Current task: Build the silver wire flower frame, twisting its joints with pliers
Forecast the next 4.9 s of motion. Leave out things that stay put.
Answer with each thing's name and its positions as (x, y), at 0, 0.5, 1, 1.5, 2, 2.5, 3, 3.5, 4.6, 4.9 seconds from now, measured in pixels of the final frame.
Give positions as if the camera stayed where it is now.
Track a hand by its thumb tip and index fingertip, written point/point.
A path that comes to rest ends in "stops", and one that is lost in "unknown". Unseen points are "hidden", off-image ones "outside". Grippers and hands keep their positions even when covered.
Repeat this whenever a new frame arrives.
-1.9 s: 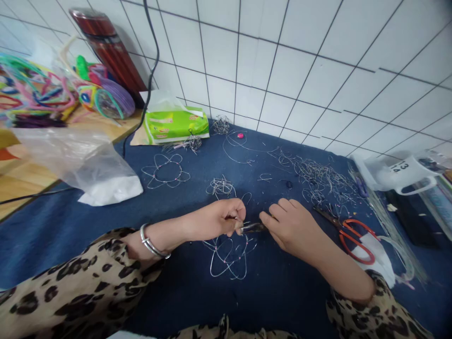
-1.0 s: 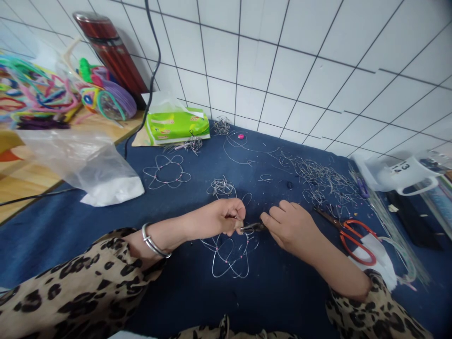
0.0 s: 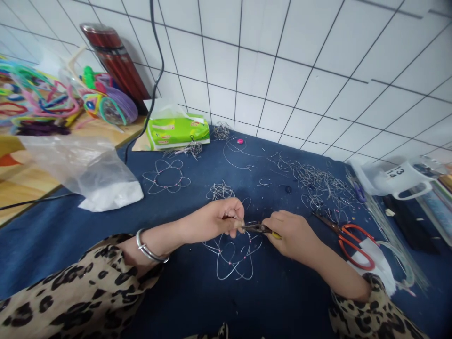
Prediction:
silver wire flower frame with pink beads: (233, 250) (235, 249) (235, 251) (233, 249) (231, 251) (229, 256) (229, 259) (229, 262) (230, 256) (230, 258)
left hand: (244, 222)/(243, 221) (243, 229)/(246, 227) (243, 226)/(242, 228) (245, 224)/(244, 228) (241, 225)/(241, 231) (240, 232)/(240, 238) (240, 237)/(241, 242) (241, 239)/(241, 245) (241, 231)/(241, 238) (240, 235)/(241, 240)
right hand: (269, 231)/(266, 231) (266, 239)/(265, 240) (264, 235)/(266, 239) (263, 233)/(263, 237) (264, 231)/(261, 227) (268, 228)/(264, 221) (268, 227)/(265, 222) (267, 228)/(266, 226) (269, 231)/(270, 231) (270, 229)/(271, 230)

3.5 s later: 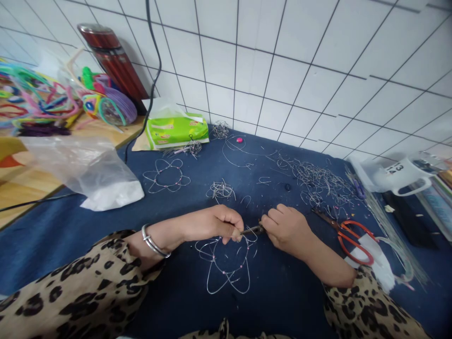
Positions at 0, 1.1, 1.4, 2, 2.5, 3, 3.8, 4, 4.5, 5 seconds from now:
silver wire flower frame with pink beads: (229, 258) (231, 253) (230, 254) (230, 254) (230, 254) (235, 245) (234, 248) (234, 251) stops
left hand: (240, 235)/(241, 242) (240, 228)/(241, 235) (239, 232)/(241, 237) (240, 232)/(242, 238) (241, 232)/(242, 237) (244, 224)/(246, 226) (244, 224)/(243, 230) (243, 227)/(243, 232) stops
right hand: (267, 225)/(265, 223) (269, 228)/(269, 227) (269, 226)/(271, 227) (268, 223)/(270, 227) (269, 223)/(271, 226) (264, 227)/(271, 229) (262, 238)/(272, 238) (265, 233)/(270, 232) (272, 225)/(273, 228) (271, 223)/(272, 227)

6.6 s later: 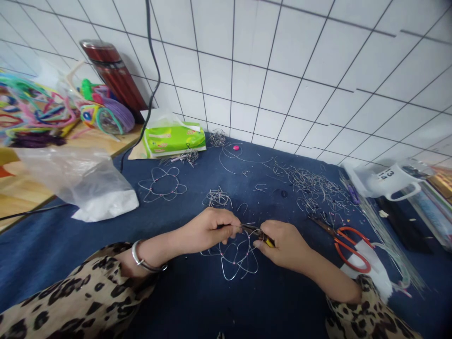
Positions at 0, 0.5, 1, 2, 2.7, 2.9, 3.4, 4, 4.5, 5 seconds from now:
silver wire flower frame with pink beads: (233, 250) (233, 253) (231, 257) (231, 256) (231, 256) (231, 256) (236, 232) (240, 239) (243, 243) (243, 248)
yellow-handled pliers: (261, 234) (259, 234) (258, 233) (258, 233) (257, 233) (257, 233) (273, 216) (265, 232) (272, 223) (267, 218)
left hand: (236, 229)/(240, 236) (234, 235)/(237, 243) (238, 234)/(239, 244) (239, 233)/(240, 243) (239, 234)/(240, 243) (240, 232)/(240, 243) (235, 215)/(241, 215) (241, 222)/(245, 222) (242, 227)/(248, 225) (244, 231)/(247, 238)
right hand: (258, 243)/(266, 242) (265, 234)/(270, 236) (268, 233)/(270, 236) (265, 234)/(268, 235) (265, 234)/(268, 235) (265, 234)/(268, 235) (268, 221)/(269, 221) (259, 235)/(258, 226) (262, 227)/(264, 233) (255, 225)/(256, 228)

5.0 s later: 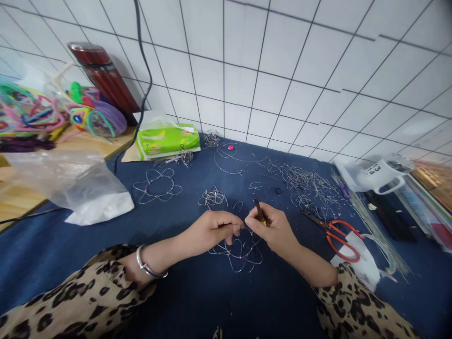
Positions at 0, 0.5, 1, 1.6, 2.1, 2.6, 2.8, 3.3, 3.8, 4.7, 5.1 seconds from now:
silver wire flower frame with pink beads: (238, 243) (237, 246) (236, 238) (236, 240) (235, 241) (236, 242) (236, 242) (237, 243) (235, 235) (240, 234) (242, 233)
yellow-handled pliers: (261, 213) (261, 212) (264, 215) (256, 223) (256, 222) (256, 221) (256, 221) (256, 223) (262, 215) (261, 216) (263, 212)
left hand: (239, 227)/(242, 233) (238, 225)/(241, 229) (234, 218)/(239, 221) (236, 220)/(238, 226) (236, 222)/(239, 226) (237, 221)/(239, 226) (238, 221)/(240, 226) (238, 222)/(239, 228) (235, 216)/(238, 219) (235, 217)/(238, 218) (239, 219)/(242, 223)
right hand: (249, 220)/(250, 223) (250, 218)/(251, 220) (264, 218)/(262, 213) (261, 225)/(262, 222) (262, 223)/(263, 220) (263, 221)/(262, 215) (265, 221)/(265, 220) (264, 221)/(267, 224) (260, 219)/(264, 221) (251, 232)/(249, 229) (253, 226)/(251, 223)

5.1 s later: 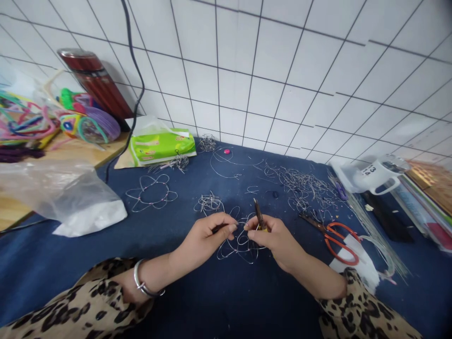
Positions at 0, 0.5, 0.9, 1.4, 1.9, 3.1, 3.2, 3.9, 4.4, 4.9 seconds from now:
yellow-handled pliers: (259, 218) (259, 216) (258, 217) (260, 217) (261, 215) (265, 211) (265, 211) (269, 212) (274, 210) (273, 208)
left hand: (235, 226)/(238, 230) (234, 227)/(241, 222) (234, 225)/(239, 224) (232, 220)/(234, 221) (238, 218)/(239, 220) (243, 206)/(243, 209) (242, 206)/(242, 209) (240, 208)/(241, 212) (240, 208)/(241, 212) (242, 212)/(244, 216)
right hand: (249, 233)/(247, 230) (249, 232)/(245, 229) (247, 232)/(244, 229) (249, 230)/(245, 227) (250, 226)/(247, 226) (253, 222)/(251, 223) (254, 223)/(251, 223) (255, 222)/(254, 215) (262, 218)/(259, 218) (262, 214)/(259, 217)

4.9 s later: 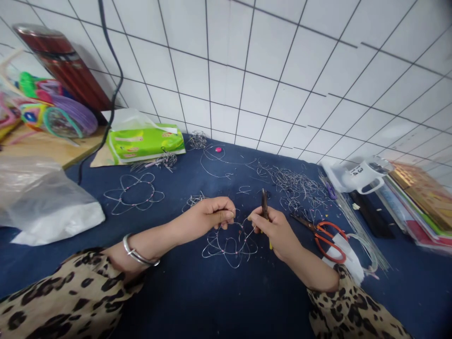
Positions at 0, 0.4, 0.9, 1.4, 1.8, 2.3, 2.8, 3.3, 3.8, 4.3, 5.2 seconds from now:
yellow-handled pliers: (265, 209) (260, 212) (260, 213) (253, 220) (258, 217) (257, 217) (257, 218) (259, 216) (258, 215) (256, 218) (260, 216)
right hand: (253, 216)/(250, 219) (249, 220)/(248, 224) (247, 221)/(247, 225) (244, 232)/(244, 232) (248, 226)/(248, 231) (247, 227)/(247, 230) (248, 227)/(245, 226) (249, 227)/(248, 226) (248, 227)/(246, 225) (246, 229)/(246, 231) (249, 230)/(247, 226)

